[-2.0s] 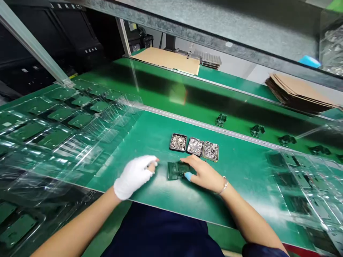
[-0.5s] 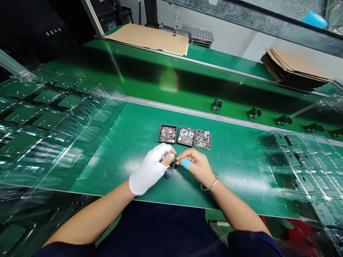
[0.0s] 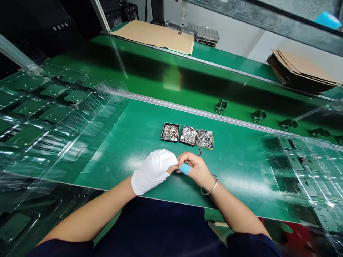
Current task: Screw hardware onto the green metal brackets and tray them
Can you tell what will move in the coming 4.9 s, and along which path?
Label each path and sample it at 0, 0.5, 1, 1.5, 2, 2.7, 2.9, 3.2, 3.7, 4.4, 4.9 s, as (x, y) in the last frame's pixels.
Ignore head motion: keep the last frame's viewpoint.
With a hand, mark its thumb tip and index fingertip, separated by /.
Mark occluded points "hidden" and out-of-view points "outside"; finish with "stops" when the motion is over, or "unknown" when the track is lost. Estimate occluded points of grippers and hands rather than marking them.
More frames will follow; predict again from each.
left hand: (179, 165)/(175, 169) (169, 173)/(173, 153) (174, 177)/(177, 160) (177, 173)/(179, 161) (172, 165)/(179, 156) (177, 167)/(176, 154) (172, 164)/(172, 152) (172, 165)/(171, 150) (174, 164)/(173, 150) (174, 166)/(174, 153) (172, 158)/(174, 161)
right hand: (177, 168)/(179, 166) (184, 162)/(183, 164) (182, 165)/(179, 167) (183, 165)/(180, 167) (182, 164)/(180, 165) (185, 154)/(182, 152) (194, 138)/(188, 139) (191, 137)/(187, 137) (185, 152)/(186, 155) (185, 159)/(178, 156) (181, 163)/(175, 162)

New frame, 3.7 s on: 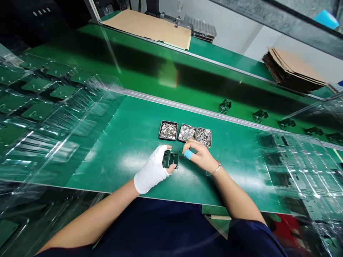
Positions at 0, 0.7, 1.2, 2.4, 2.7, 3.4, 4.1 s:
green metal bracket: (171, 159) (172, 160) (172, 169) (168, 158) (168, 158) (168, 158) (170, 163)
black hex key: (199, 152) (199, 152) (199, 152) (178, 153) (178, 154) (184, 151) hidden
left hand: (173, 163)/(172, 149) (173, 165)/(173, 152) (171, 156)/(173, 160) (164, 165)/(165, 148) (164, 165)/(165, 148) (165, 166)/(164, 152) (173, 174)/(167, 149)
right hand: (185, 151)/(185, 154) (184, 157)/(177, 154) (180, 162)/(174, 161) (185, 160)/(178, 158) (187, 162)/(178, 160) (191, 154)/(184, 153) (179, 163)/(176, 160)

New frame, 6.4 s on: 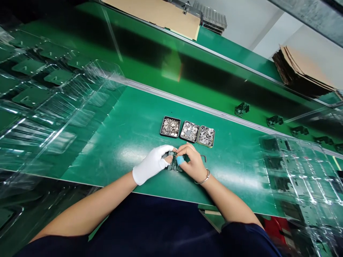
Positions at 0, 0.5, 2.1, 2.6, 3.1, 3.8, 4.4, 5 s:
green metal bracket: (174, 161) (175, 161) hidden (232, 105) stops
left hand: (174, 155)/(177, 152) (175, 156)/(178, 152) (127, 149)/(133, 146) outside/(12, 114) unknown

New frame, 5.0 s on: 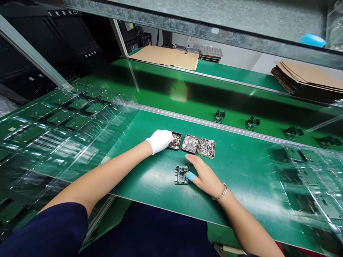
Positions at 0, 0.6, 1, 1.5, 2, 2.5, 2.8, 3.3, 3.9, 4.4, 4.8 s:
green metal bracket: (182, 175) (182, 175) (182, 175) (181, 173) (180, 176) (181, 174) (182, 172) (180, 174) (173, 173) stops
left hand: (167, 141)/(168, 142) (176, 161)/(169, 166) (177, 183)/(168, 186) (182, 180)/(182, 163) (183, 182)/(184, 167) (183, 177)/(186, 165) (184, 169)/(188, 166) (180, 176)/(183, 167) (175, 171)/(178, 167) (174, 170)/(178, 162) (168, 164)/(169, 157)
right hand: (188, 173)/(184, 157) (189, 170)/(182, 164) (180, 186)/(175, 185) (197, 165)/(195, 167) (188, 173)/(185, 174) (190, 170)/(187, 171) (189, 172)/(187, 172) (188, 172)/(184, 171) (185, 174)/(178, 167) (193, 151)/(188, 151) (196, 147)/(190, 147)

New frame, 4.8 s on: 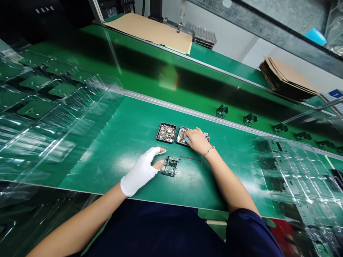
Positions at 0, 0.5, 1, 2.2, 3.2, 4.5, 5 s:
green metal bracket: (170, 166) (170, 166) (170, 166) (176, 168) (171, 161) (166, 160) (167, 159)
black hex key: (192, 158) hidden hidden hidden (181, 161) (176, 164) (178, 154)
left hand: (164, 159)/(165, 151) (180, 153)/(180, 156) (179, 158)/(176, 164) (175, 173)/(178, 157) (168, 170)/(168, 150) (161, 169)/(163, 154) (164, 169)/(163, 152)
right hand: (191, 140)/(184, 139) (182, 150)/(182, 149) (180, 163)/(180, 162) (185, 164)/(179, 162) (185, 156)/(181, 156) (184, 165)/(177, 164) (181, 159)/(178, 158)

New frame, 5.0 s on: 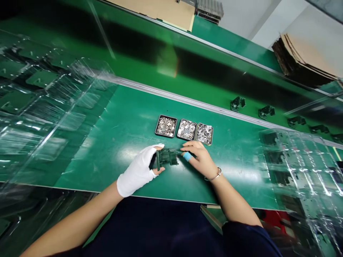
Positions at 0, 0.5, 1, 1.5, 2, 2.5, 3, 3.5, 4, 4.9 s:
green metal bracket: (167, 157) (171, 158) (174, 160) (174, 160) (176, 162) (174, 161) (173, 160) (177, 164) (183, 148) hidden
black hex key: (180, 150) (186, 154) (194, 158) stops
left hand: (164, 166)/(163, 149) (170, 165)/(171, 146) (171, 167)/(175, 149) (172, 168)/(175, 149) (182, 160)/(179, 162) (171, 153)/(174, 146) (173, 154)/(176, 149) (173, 152)/(175, 143) (161, 142)/(160, 139) unknown
right hand: (183, 156)/(179, 155) (182, 162)/(177, 160) (203, 134)/(198, 134) (203, 134)/(199, 135) (186, 154)/(183, 150) (181, 153)/(178, 154) (179, 155)/(177, 156) (177, 154)/(177, 149) (184, 153)/(189, 130) unknown

